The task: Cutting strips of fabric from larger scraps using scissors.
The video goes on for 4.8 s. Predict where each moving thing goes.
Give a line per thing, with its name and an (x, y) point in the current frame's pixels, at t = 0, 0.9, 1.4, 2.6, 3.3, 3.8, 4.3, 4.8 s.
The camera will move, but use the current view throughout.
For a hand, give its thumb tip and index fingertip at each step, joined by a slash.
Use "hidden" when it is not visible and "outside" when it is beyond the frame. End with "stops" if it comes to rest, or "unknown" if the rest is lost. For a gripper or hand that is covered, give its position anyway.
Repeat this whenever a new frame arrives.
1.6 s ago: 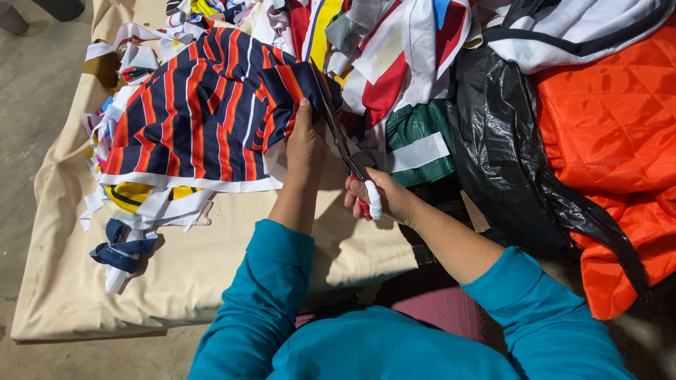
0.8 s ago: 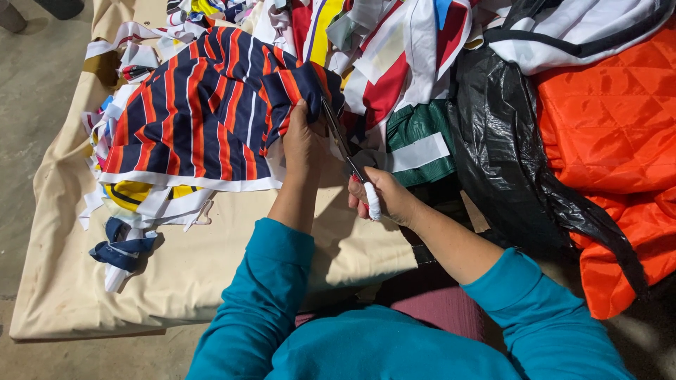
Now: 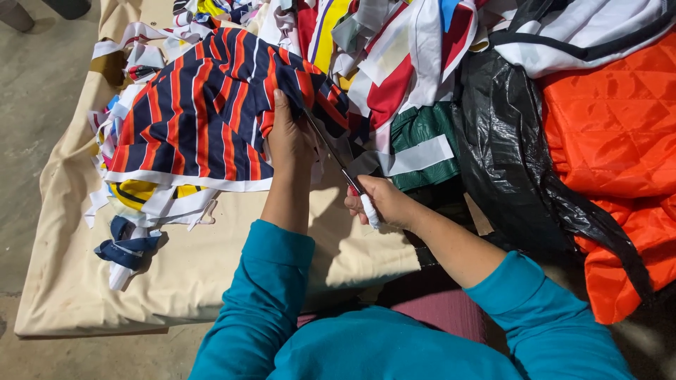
left hand: (272, 92)/(278, 83) (287, 99)/(294, 85) (289, 99)/(293, 89) (291, 100)/(293, 92) (297, 102)/(296, 97) (291, 105)/(296, 97) (298, 103)/(305, 97) (300, 93)/(304, 95)
right hand: (340, 200)/(349, 200) (345, 186)/(347, 196) (348, 186)/(351, 193) (342, 190)/(351, 196) (343, 189)/(351, 192) (337, 191)/(345, 196) (341, 179)/(344, 190) (341, 177)/(348, 192)

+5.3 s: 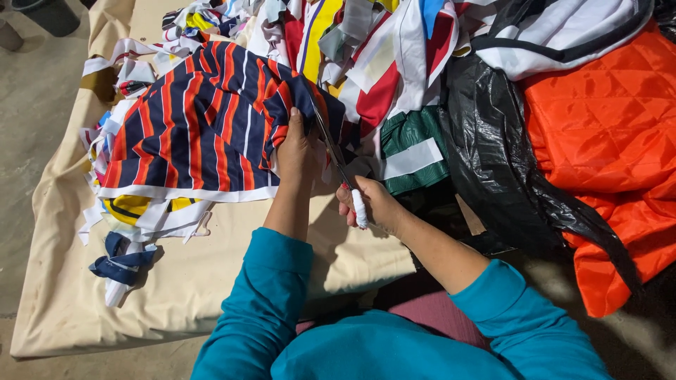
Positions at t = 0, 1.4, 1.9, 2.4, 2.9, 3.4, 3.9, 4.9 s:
large scissors with red and white-wrapped handles: (340, 169) (329, 181) (331, 177) (337, 187) (340, 182) (342, 175) (339, 181) (342, 175)
left hand: (288, 106)/(291, 110) (261, 107)/(285, 124) (249, 102)/(284, 103) (250, 96)/(283, 85) (255, 95)/(280, 94) (276, 116)/(282, 106) (256, 111)/(285, 97) (280, 107)/(296, 93)
right hand: (331, 187)/(341, 204) (330, 210)/(342, 214) (330, 202)/(340, 211) (343, 215)/(355, 223) (341, 202)/(350, 217) (341, 196)/(348, 212) (339, 204)/(341, 212) (343, 200)/(342, 203)

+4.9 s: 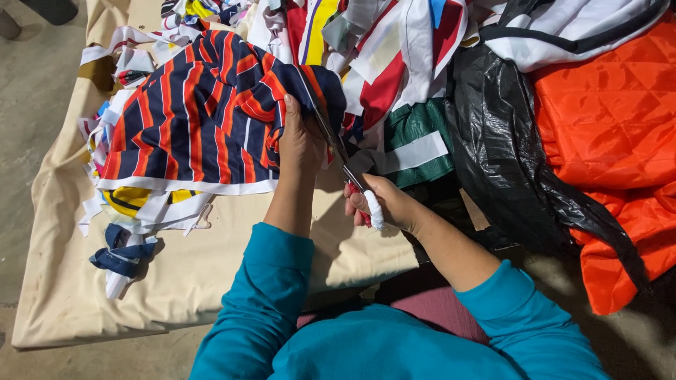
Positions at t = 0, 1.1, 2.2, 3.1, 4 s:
large scissors with red and white-wrapped handles: (345, 169) (337, 145) (345, 154) (332, 160) (333, 158)
left hand: (283, 99)/(298, 84) (270, 86)/(292, 78) (322, 84)/(319, 86) (275, 82)/(288, 83) (272, 89)/(287, 80)
right hand: (346, 194)/(345, 198) (338, 188)/(344, 179) (333, 170)/(340, 182) (324, 187)/(333, 189) (328, 183)/(336, 188)

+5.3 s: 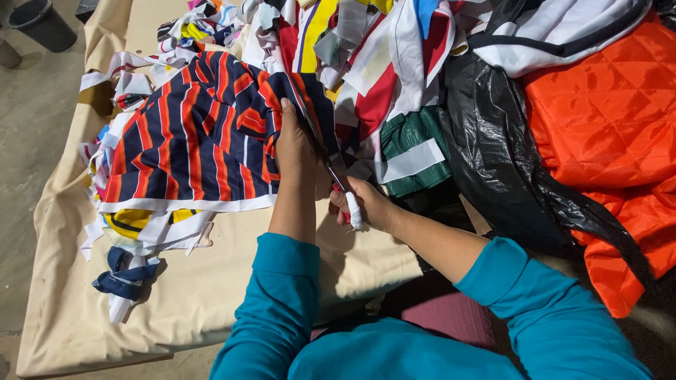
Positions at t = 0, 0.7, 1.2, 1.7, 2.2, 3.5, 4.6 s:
left hand: (290, 97)/(297, 95) (289, 108)/(294, 104) (295, 111)/(299, 111) (295, 105)/(297, 103) (270, 105)/(291, 107) (276, 111)/(288, 104) (293, 109)/(300, 110)

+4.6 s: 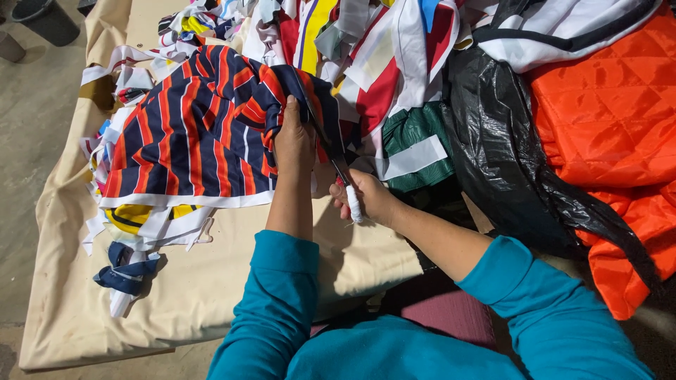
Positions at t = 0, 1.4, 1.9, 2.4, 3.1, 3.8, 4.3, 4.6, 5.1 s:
large scissors with red and white-wrapped handles: (333, 165) (341, 139) (329, 154) (331, 149) (338, 157) stops
left hand: (293, 105)/(301, 105) (289, 88)/(289, 93) (273, 85)/(284, 93) (287, 96)/(291, 96) (271, 84)/(287, 76) (289, 97)/(301, 103) (284, 93)/(288, 85) (280, 97)/(284, 90) (290, 99)/(291, 97)
right hand: (325, 185)/(336, 191) (339, 171)/(349, 165) (318, 170)/(326, 181) (320, 166)/(328, 179) (332, 184)/(347, 186) (333, 178)/(342, 187) stops

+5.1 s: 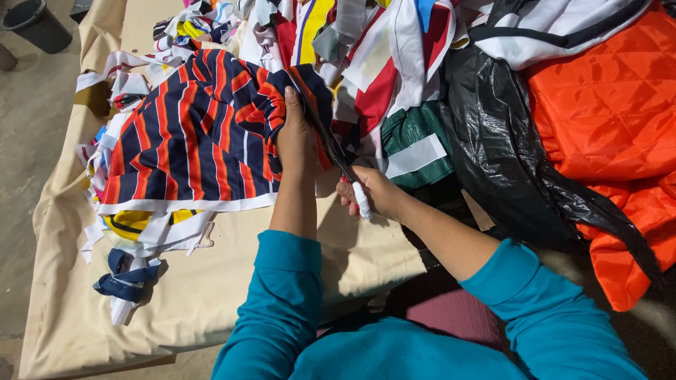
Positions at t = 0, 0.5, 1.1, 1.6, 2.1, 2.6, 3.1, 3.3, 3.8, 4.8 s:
left hand: (289, 101)/(290, 99) (283, 107)/(288, 104) (290, 90)/(290, 95) (295, 100)/(291, 111) (295, 105)/(289, 112) (275, 97)/(276, 98) (279, 102)/(279, 97) (281, 106)/(285, 102) (281, 102)/(285, 99) (267, 95)/(278, 90)

